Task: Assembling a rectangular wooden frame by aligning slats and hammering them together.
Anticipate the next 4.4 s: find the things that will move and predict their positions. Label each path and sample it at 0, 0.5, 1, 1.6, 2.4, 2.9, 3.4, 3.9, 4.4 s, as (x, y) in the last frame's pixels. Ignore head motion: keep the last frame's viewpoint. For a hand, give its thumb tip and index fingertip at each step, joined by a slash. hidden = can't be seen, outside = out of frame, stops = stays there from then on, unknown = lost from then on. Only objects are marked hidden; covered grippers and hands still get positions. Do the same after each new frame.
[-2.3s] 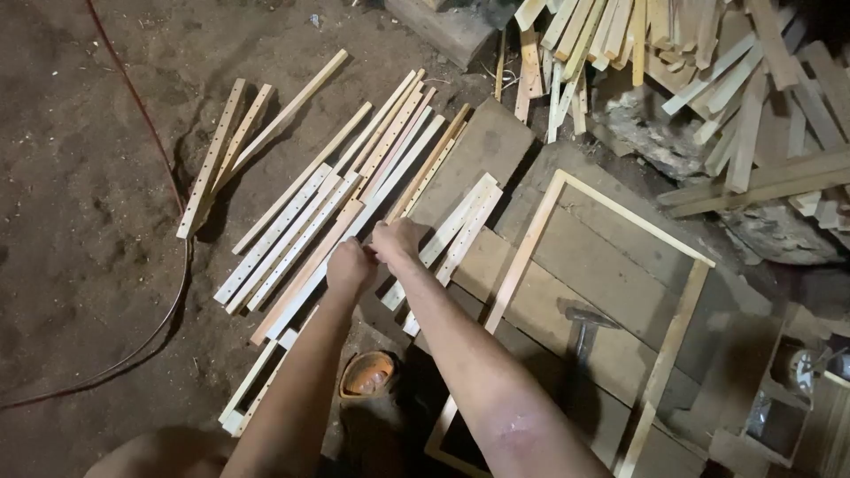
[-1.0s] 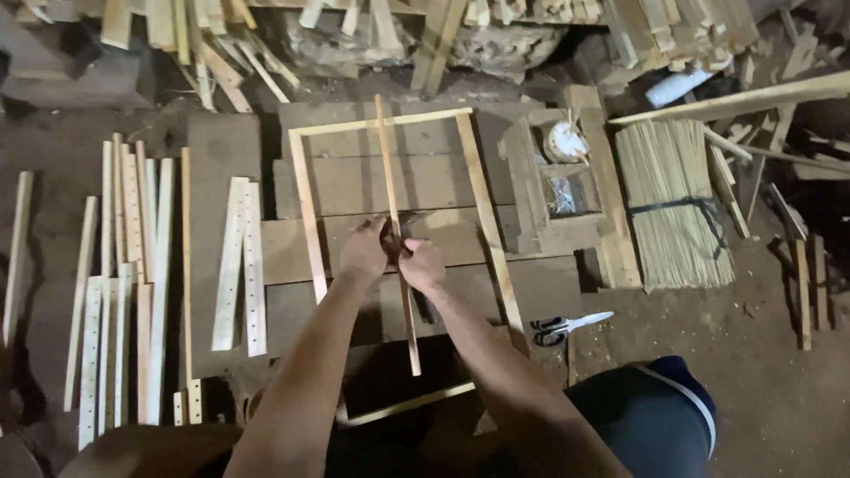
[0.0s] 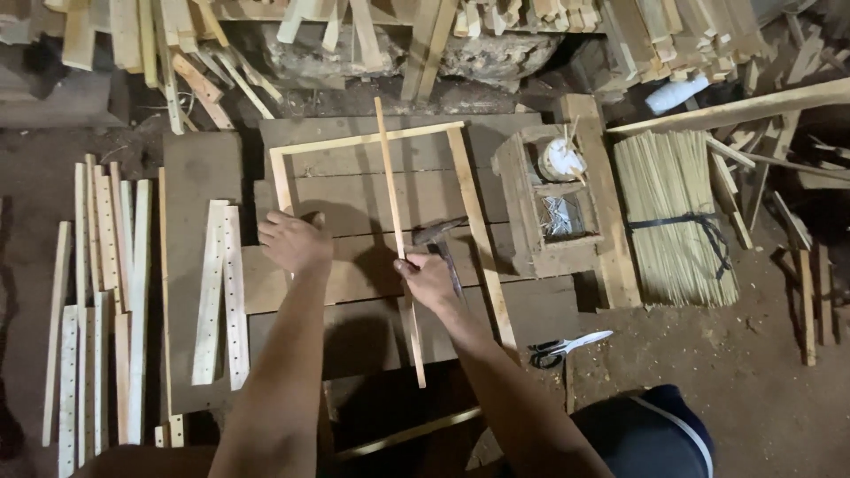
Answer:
rectangular wooden frame: (392, 272) (398, 272) (396, 292) (405, 373) (389, 327) (399, 425) (406, 299) (445, 312) (432, 322)
thin drilled wooden slat: (400, 244) (394, 243) (401, 266) (409, 272) (399, 193) (337, 196) (252, 224) (255, 257) (280, 239)
left hand: (322, 217)/(282, 223) (290, 205)/(281, 203) (274, 209)/(259, 210) (118, 273)/(142, 251) (65, 307)/(75, 280) unknown
right hand: (397, 261)/(402, 257) (384, 268)/(393, 259) (393, 300)/(391, 292) (396, 366)/(383, 347) (398, 276)/(402, 265) (345, 282)/(351, 281) (305, 294)/(305, 299) (296, 323)/(284, 330) (312, 297)/(318, 306)

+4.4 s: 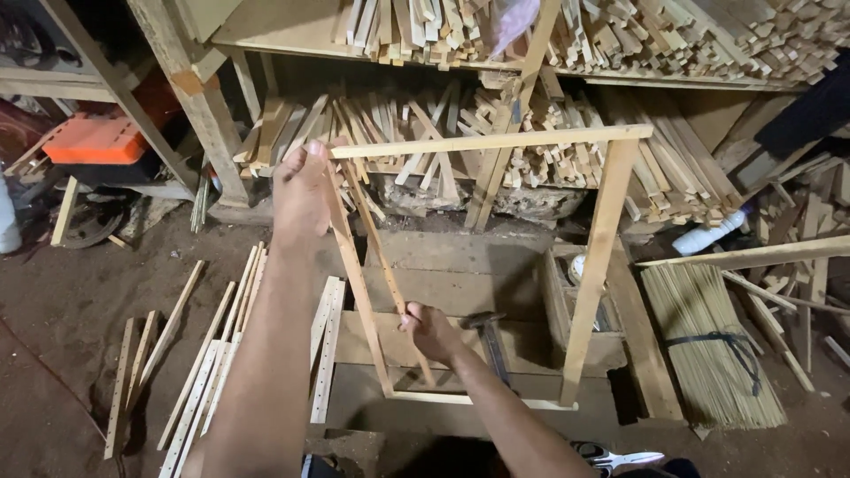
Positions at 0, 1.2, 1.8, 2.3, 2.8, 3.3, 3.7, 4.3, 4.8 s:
rectangular wooden frame: (478, 272) (498, 275) (490, 263) (484, 254) (479, 268) (492, 273) (484, 269) (480, 280) (475, 274)
thin drilled wooden slat: (390, 276) (397, 275) (390, 279) (388, 270) (404, 260) (388, 278) (392, 270) (419, 236) (377, 283)
left hand: (317, 139)/(333, 145) (331, 139)/(345, 143) (331, 132)/(347, 137) (317, 125)/(328, 133) (316, 128)/(327, 134) (321, 129)/(327, 138) (312, 123)/(316, 137) (313, 133)/(321, 141) (310, 132)/(315, 150)
right hand: (402, 315)/(402, 326) (400, 263)/(391, 279) (388, 265)/(387, 291) (392, 265)/(381, 271) (400, 249)/(393, 257) (390, 272)/(380, 284) (413, 257)/(391, 277) (417, 272)/(413, 271) (386, 326)/(394, 334)

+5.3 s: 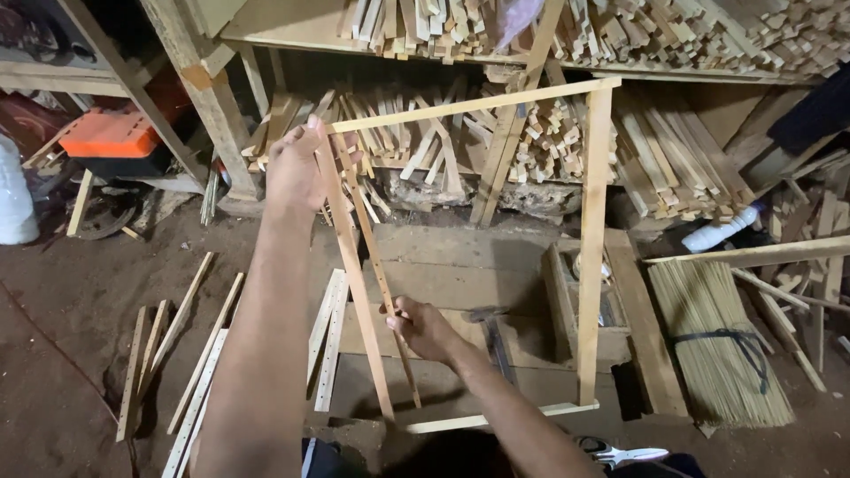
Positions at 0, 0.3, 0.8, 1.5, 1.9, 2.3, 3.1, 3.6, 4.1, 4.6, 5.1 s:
rectangular wooden frame: (474, 263) (473, 257) (478, 253) (431, 226) (432, 206) (435, 205) (451, 198) (454, 196) (454, 202) (459, 208) (461, 205)
thin drilled wooden slat: (380, 272) (379, 273) (377, 273) (489, 213) (485, 215) (476, 213) (450, 218) (450, 207) (451, 209) (458, 213) (460, 210)
left hand: (297, 127)/(299, 148) (315, 114)/(326, 114) (314, 109)/(331, 111) (269, 133)/(281, 149) (274, 121)/(283, 129) (307, 123)/(316, 132) (469, 143)/(462, 120) (463, 140)/(466, 129) (466, 137)/(463, 132) (466, 142)/(469, 140) (472, 140)/(476, 138)
right hand: (388, 317)/(391, 316) (389, 316)/(381, 309) (386, 322)/(378, 315) (449, 271)/(455, 273) (449, 262)/(452, 263) (447, 257)/(451, 255) (427, 255)/(436, 261) (429, 254)/(436, 260) (429, 246)/(440, 254) (454, 177)/(447, 174) (454, 172)/(446, 169)

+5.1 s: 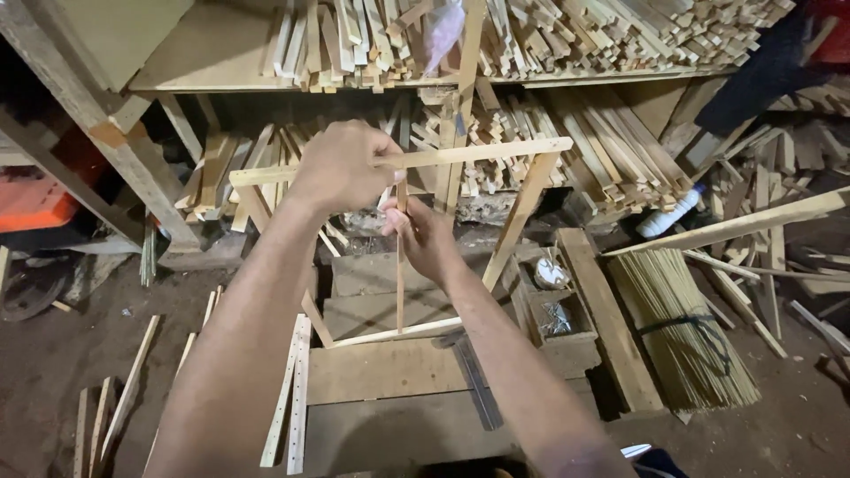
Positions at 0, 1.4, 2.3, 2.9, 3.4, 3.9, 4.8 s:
rectangular wooden frame: (398, 250) (397, 257) (400, 257) (397, 299) (351, 356) (339, 360) (359, 350)
thin drilled wooden slat: (400, 252) (400, 262) (403, 261) (404, 300) (361, 356) (346, 366) (367, 353)
left hand: (398, 181)/(404, 178) (399, 187)/(399, 176) (399, 190)/(410, 183) (400, 232)/(414, 222) (347, 289)/(370, 270) (328, 285)/(331, 282) (353, 279)/(353, 278)
right hand: (389, 213)/(381, 210) (387, 215)/(379, 211) (395, 212)/(387, 211) (402, 260)/(395, 267) (350, 305)/(355, 321) (323, 334)/(320, 336) (476, 383)/(489, 376)

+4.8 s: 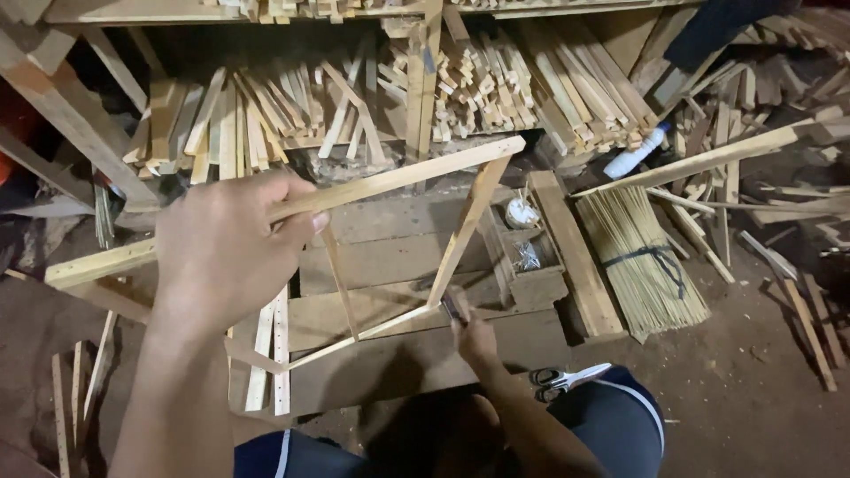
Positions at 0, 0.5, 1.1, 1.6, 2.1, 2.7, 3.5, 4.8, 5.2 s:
rectangular wooden frame: (332, 279) (389, 266) (421, 265) (445, 235) (450, 230) (451, 234) (350, 255) (338, 261) (342, 257)
thin drilled wooden slat: (340, 281) (394, 270) (438, 266) (468, 276) (474, 261) (474, 265) (355, 259) (339, 264) (342, 260)
dark-handled hammer: (449, 305) (482, 304) (489, 314) (496, 322) stops
left hand: (320, 207)/(320, 208) (396, 200)/(389, 200) (428, 191)/(409, 188) (473, 158)/(449, 170) (466, 157)/(444, 151) (457, 157)/(441, 164) (332, 196)/(345, 184) (317, 169)/(334, 155) (325, 162)/(335, 156)
right hand: (453, 321)/(466, 314) (476, 312)/(482, 321) (491, 256)/(488, 250) (524, 270)/(522, 265) (524, 277)/(523, 271) (525, 253)/(528, 260) (403, 236)/(398, 244) (334, 154)/(320, 149) (347, 162)/(314, 132)

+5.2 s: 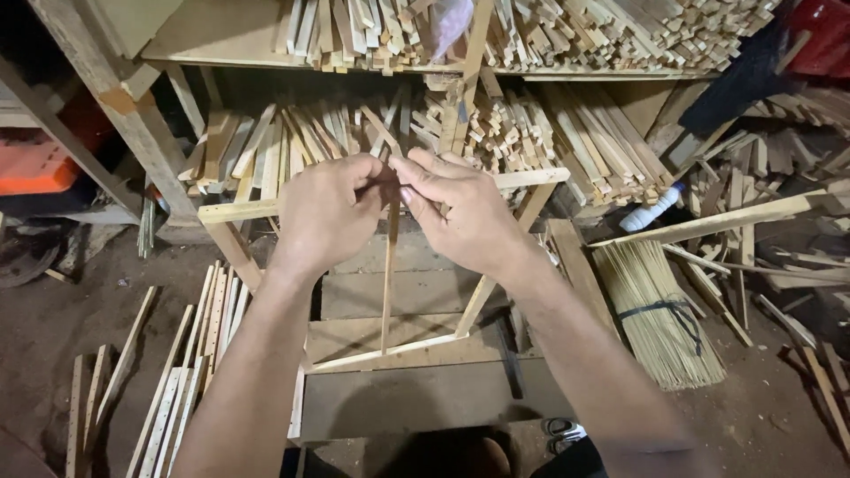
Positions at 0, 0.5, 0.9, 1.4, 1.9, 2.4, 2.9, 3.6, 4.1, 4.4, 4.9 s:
rectangular wooden frame: (388, 276) (388, 277) (412, 258) (450, 256) (469, 254) (433, 264) (425, 275) stops
thin drilled wooden slat: (388, 279) (394, 277) (415, 259) (465, 265) (478, 275) (441, 265) (431, 273) (434, 271) (437, 271) (436, 272) (433, 277)
dark-handled hammer: (509, 358) (509, 358) (509, 358) (498, 336) (498, 348) (553, 224) (508, 174) (506, 180) (518, 185) (510, 176) (529, 173)
small metal nail: (389, 166) (392, 188) (395, 172) hidden hidden hidden (434, 184) (438, 186) hidden hidden hidden
left hand: (384, 191)/(392, 187) (385, 197)/(396, 189) (385, 175)/(393, 176) (451, 185)/(464, 182) (483, 177)/(486, 180) (435, 182)/(440, 187) (434, 183)/(430, 192) (429, 186)/(423, 201) (432, 183)/(432, 196) (433, 183)/(431, 188) (376, 210)/(395, 217)
right hand: (409, 192)/(386, 165) (473, 225)/(458, 229) (492, 261)/(490, 287) (498, 351)/(501, 349) (489, 344)/(493, 355) (544, 271)/(532, 278) (523, 228)/(516, 154) (525, 231)/(509, 161) (535, 235)/(521, 164) (531, 229)/(517, 156) (548, 227)/(539, 153)

